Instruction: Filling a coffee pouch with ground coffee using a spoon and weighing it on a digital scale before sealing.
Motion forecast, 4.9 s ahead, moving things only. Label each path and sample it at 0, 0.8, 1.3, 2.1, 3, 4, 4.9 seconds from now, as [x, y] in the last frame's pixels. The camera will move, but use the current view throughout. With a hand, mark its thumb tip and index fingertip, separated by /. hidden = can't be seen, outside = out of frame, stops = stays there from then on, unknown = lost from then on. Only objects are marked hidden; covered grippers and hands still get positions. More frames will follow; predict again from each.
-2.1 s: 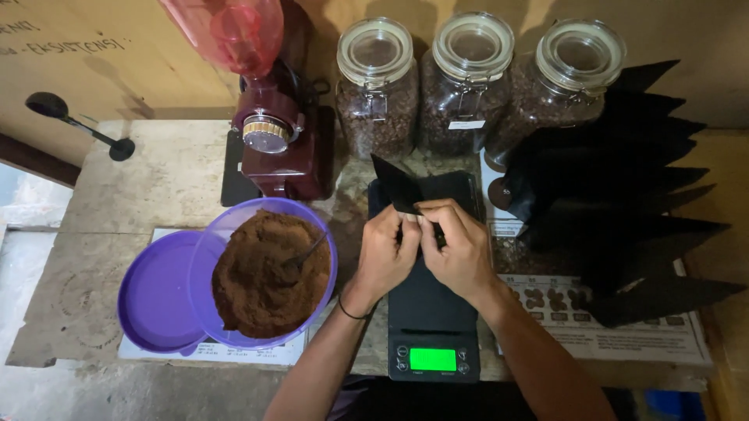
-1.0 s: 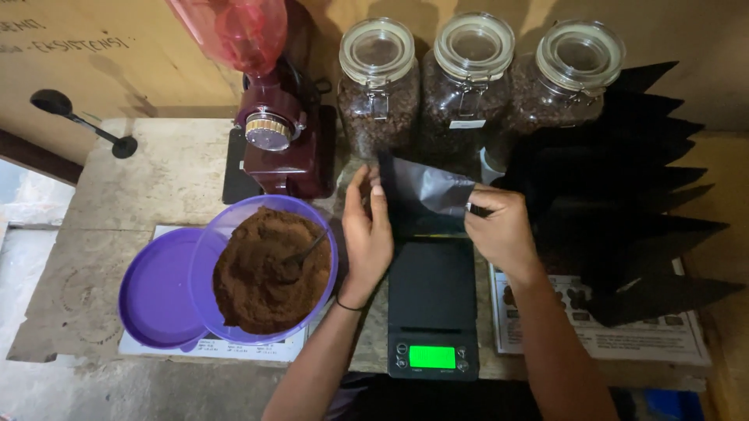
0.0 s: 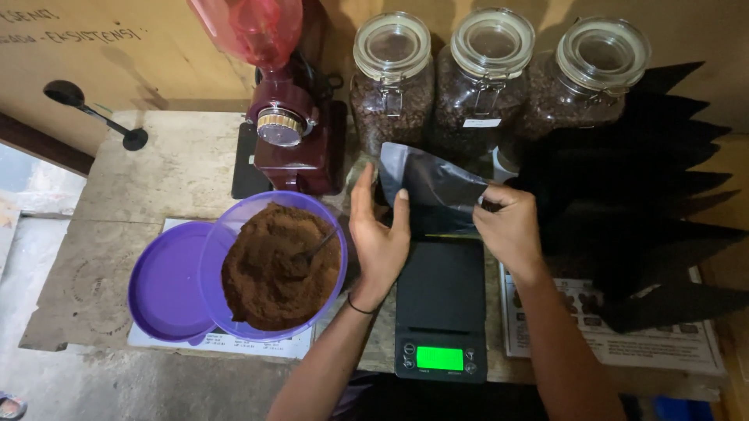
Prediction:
black coffee pouch: [431, 186] [426, 188] [431, 190] [444, 181] [446, 183] [436, 190] [437, 191]
left hand: [400, 193]/[368, 164] [393, 190]/[374, 178] [382, 191]/[389, 182] [419, 205]/[430, 207] [417, 209]/[429, 210] [399, 193]/[394, 203] [384, 188]/[390, 189]
right hand: [473, 207]/[463, 185] [466, 194]/[474, 199] [477, 185]/[480, 194] [441, 199]/[445, 184] [438, 205]/[441, 193] [466, 190]/[460, 177] [475, 191]/[481, 199]

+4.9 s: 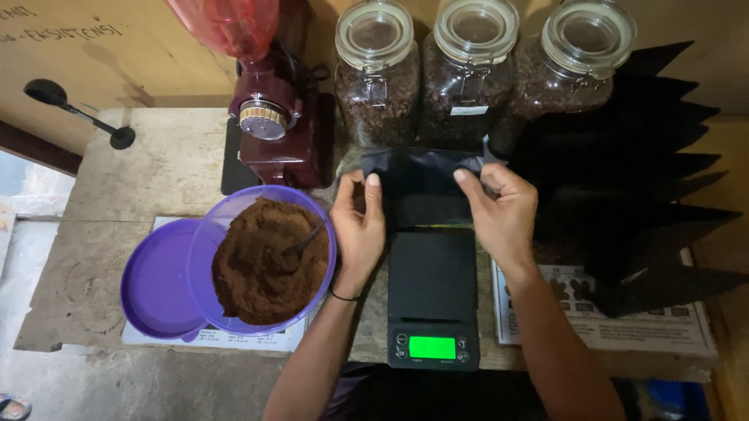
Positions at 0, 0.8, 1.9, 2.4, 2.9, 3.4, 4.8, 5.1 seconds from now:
black coffee pouch: [423, 180] [424, 187] [423, 207] [431, 187] [421, 188] [425, 189] [420, 241] [420, 272]
left hand: [369, 179]/[375, 179] [365, 178]/[373, 184] [432, 228]/[415, 167] [382, 193]/[371, 166] [359, 181]/[368, 185] [359, 183]/[368, 190] [444, 241]/[416, 211] [445, 269]/[417, 227]
right hand: [462, 179]/[468, 187] [470, 174]/[478, 196] [407, 242]/[442, 242] [459, 223]/[473, 243] [465, 200]/[465, 190] [480, 202]/[478, 205] [461, 243]/[469, 226] [446, 260]/[440, 236]

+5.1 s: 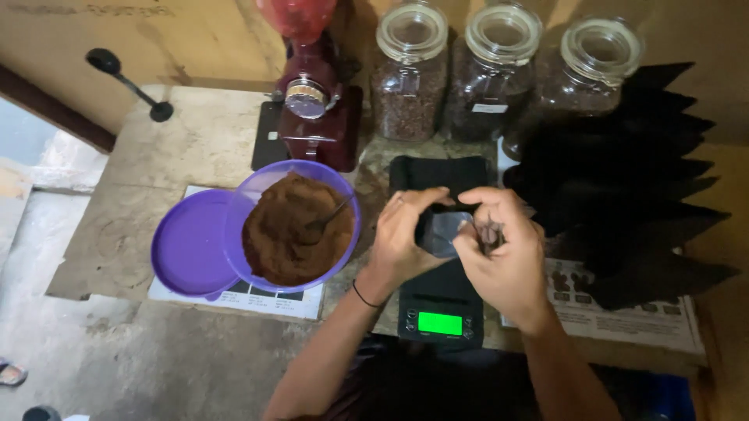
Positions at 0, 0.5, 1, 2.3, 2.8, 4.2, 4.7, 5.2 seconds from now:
black coffee pouch: [444, 233] [360, 316] [278, 321] [226, 275] [224, 264] [236, 280] [231, 270] [224, 275]
dark long-handled spoon: [328, 219] [328, 219] [313, 217] [321, 226] [308, 204] [324, 217] [300, 211] [277, 251]
left hand: [466, 232]/[444, 192] [387, 316]/[359, 264] [312, 339]/[269, 283] [255, 304]/[214, 244] [251, 280]/[213, 245] [266, 299]/[217, 259] [263, 290]/[219, 249] [252, 293]/[218, 250]
right hand: [467, 225]/[465, 200] [364, 208]/[355, 190] [294, 214]/[295, 215] [322, 207]/[314, 212] [311, 176]/[311, 180] [326, 193]/[325, 197] [298, 180]/[300, 183] [287, 234]/[287, 250]

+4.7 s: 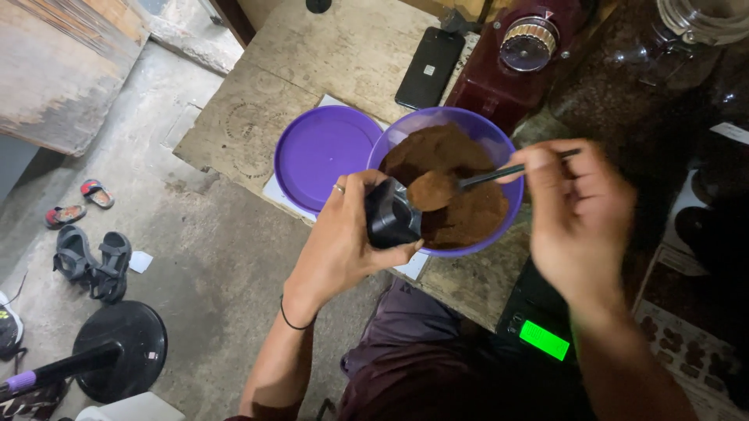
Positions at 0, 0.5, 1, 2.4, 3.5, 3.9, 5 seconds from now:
black coffee pouch: [392, 214] [387, 217] [383, 221] [391, 217] [396, 212] [392, 218] [408, 234]
dark long-handled spoon: [482, 179] [449, 213] [461, 196] [489, 172] [448, 209] [484, 184] [491, 192]
left hand: [420, 248]/[384, 186] [410, 247]/[388, 188] [404, 250]/[387, 191] [414, 251]/[387, 186] [420, 245]/[392, 187] [418, 248]/[382, 191] [439, 260]/[403, 193]
right hand: [538, 154]/[525, 155] [514, 215]/[499, 230] [476, 190]/[467, 191] [568, 170]/[552, 170] [487, 210]/[470, 204] [560, 196]/[545, 188] [482, 190]/[492, 178]

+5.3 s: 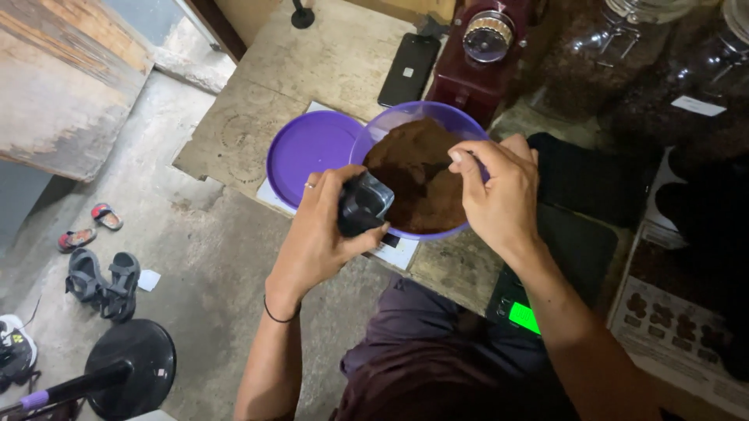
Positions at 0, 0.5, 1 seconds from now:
black coffee pouch: [364, 203] [369, 184] [372, 183]
dark long-handled spoon: [449, 165] [465, 149] [404, 187]
left hand: [384, 239]/[361, 174] [389, 219]/[367, 155] [392, 209]/[372, 159]
right hand: [456, 151]/[449, 157] [516, 126]/[500, 134] [435, 184]/[417, 192]

